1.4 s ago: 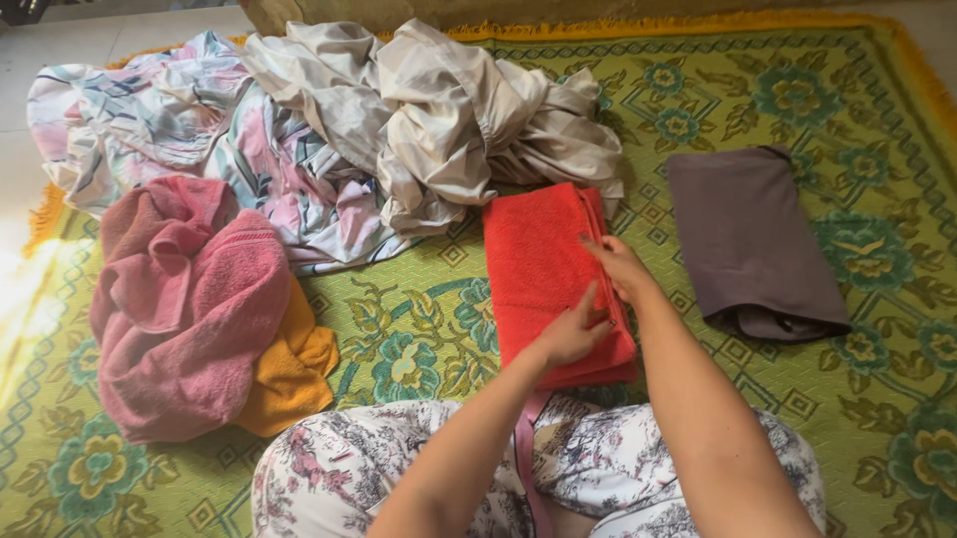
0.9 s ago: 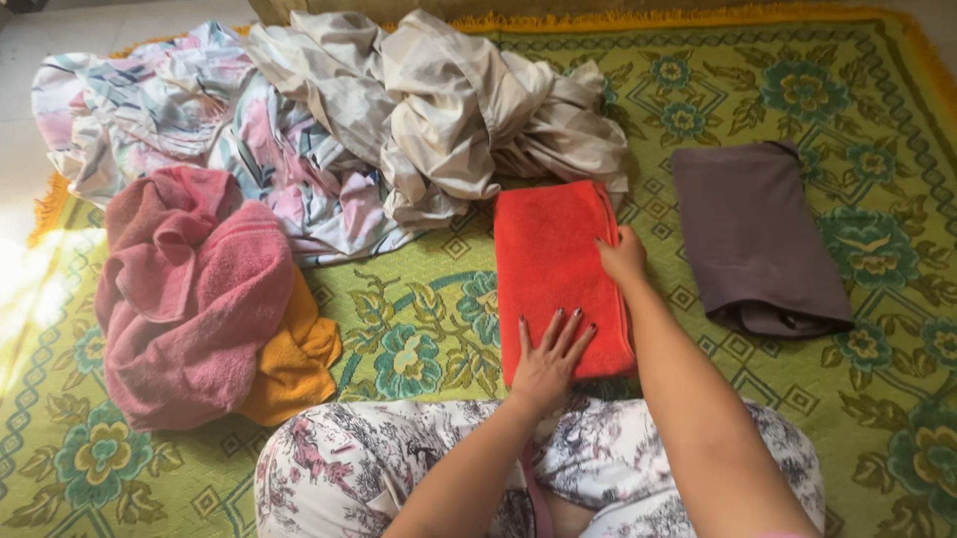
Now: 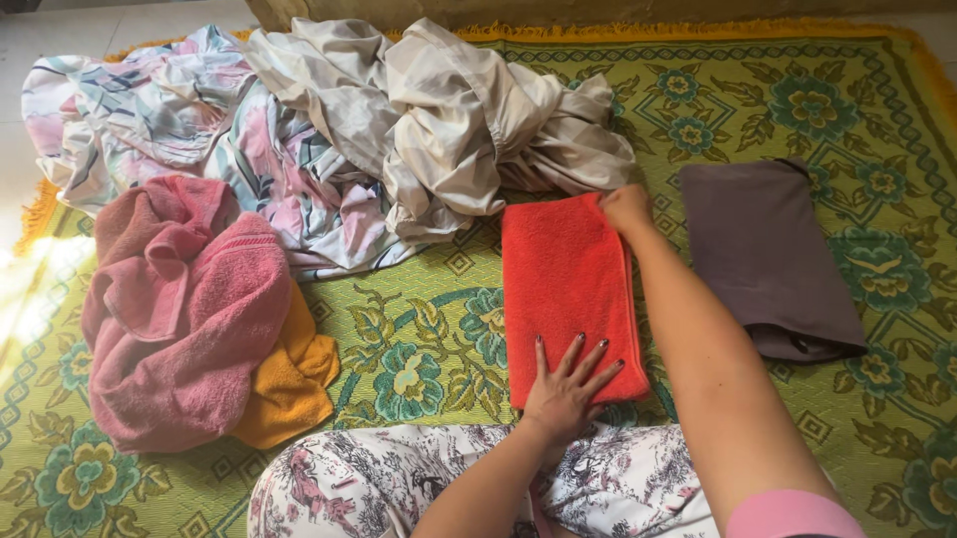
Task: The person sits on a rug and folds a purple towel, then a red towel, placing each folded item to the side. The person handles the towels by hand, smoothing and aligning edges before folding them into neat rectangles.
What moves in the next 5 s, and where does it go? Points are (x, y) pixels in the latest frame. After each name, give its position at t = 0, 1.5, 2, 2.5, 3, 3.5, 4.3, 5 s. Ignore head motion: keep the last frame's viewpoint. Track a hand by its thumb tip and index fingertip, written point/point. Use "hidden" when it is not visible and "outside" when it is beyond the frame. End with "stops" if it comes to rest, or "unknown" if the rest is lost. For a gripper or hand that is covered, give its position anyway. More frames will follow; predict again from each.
red towel: (571, 299) (576, 299) (574, 306) (576, 305) (581, 283) (598, 260) (559, 293) (679, 210)
left hand: (604, 409)/(620, 362) (622, 411)/(637, 385) (588, 368)/(576, 338) (555, 336)/(538, 325) (537, 289)/(558, 306) (462, 312)/(536, 297) (476, 304)/(466, 300) (489, 247)/(486, 242)
right hand: (598, 201)/(609, 211) (647, 358)/(650, 356) (558, 321)/(564, 274) (541, 337)/(546, 284) (596, 355)/(586, 289) (718, 246)/(705, 235) (638, 302)/(631, 295) (757, 243)/(734, 211)

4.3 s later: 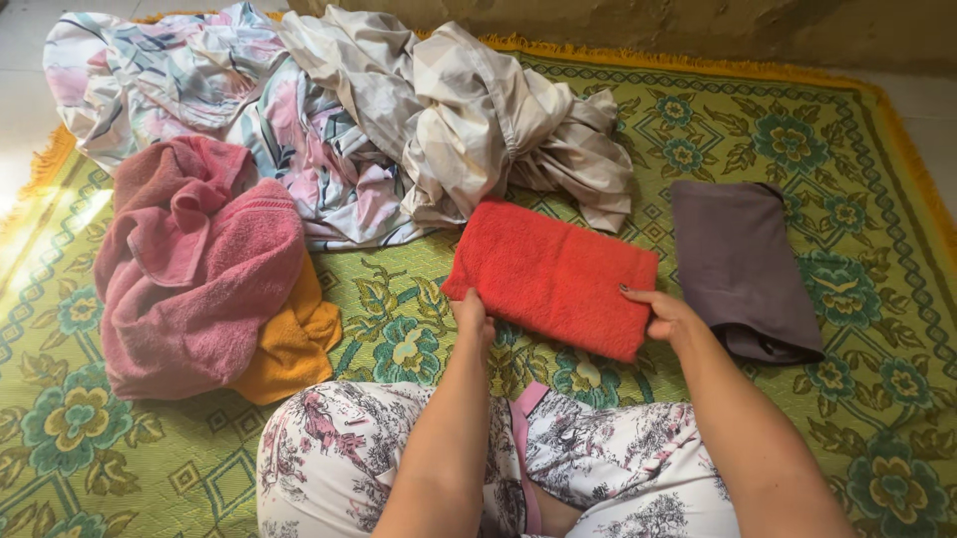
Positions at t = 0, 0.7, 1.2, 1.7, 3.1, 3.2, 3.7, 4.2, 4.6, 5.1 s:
red towel: (553, 278) (676, 197) (861, 139) (785, 246) (757, 253) stops
pink towel: (197, 269) (197, 269) (197, 269) (197, 269) (197, 265) (190, 263) (389, 253) (419, 269) (434, 254) (502, 260)
left hand: (474, 282)/(464, 279) (497, 221)/(493, 218) (475, 235)/(475, 228) (474, 245)/(476, 240) (237, 291)/(210, 266) (224, 269)/(199, 246) (534, 275)/(547, 254) (336, 243)/(280, 243) (429, 228)/(432, 229) (419, 220)/(415, 221)
right hand: (625, 291)/(619, 286) (740, 227)/(722, 200) (877, 186)/(872, 157) (794, 274)/(798, 259) (677, 301)/(727, 266) (676, 295)/(720, 261) (586, 279)/(580, 276) (628, 269)/(626, 268) (642, 250)/(654, 221) (671, 242)/(682, 203)

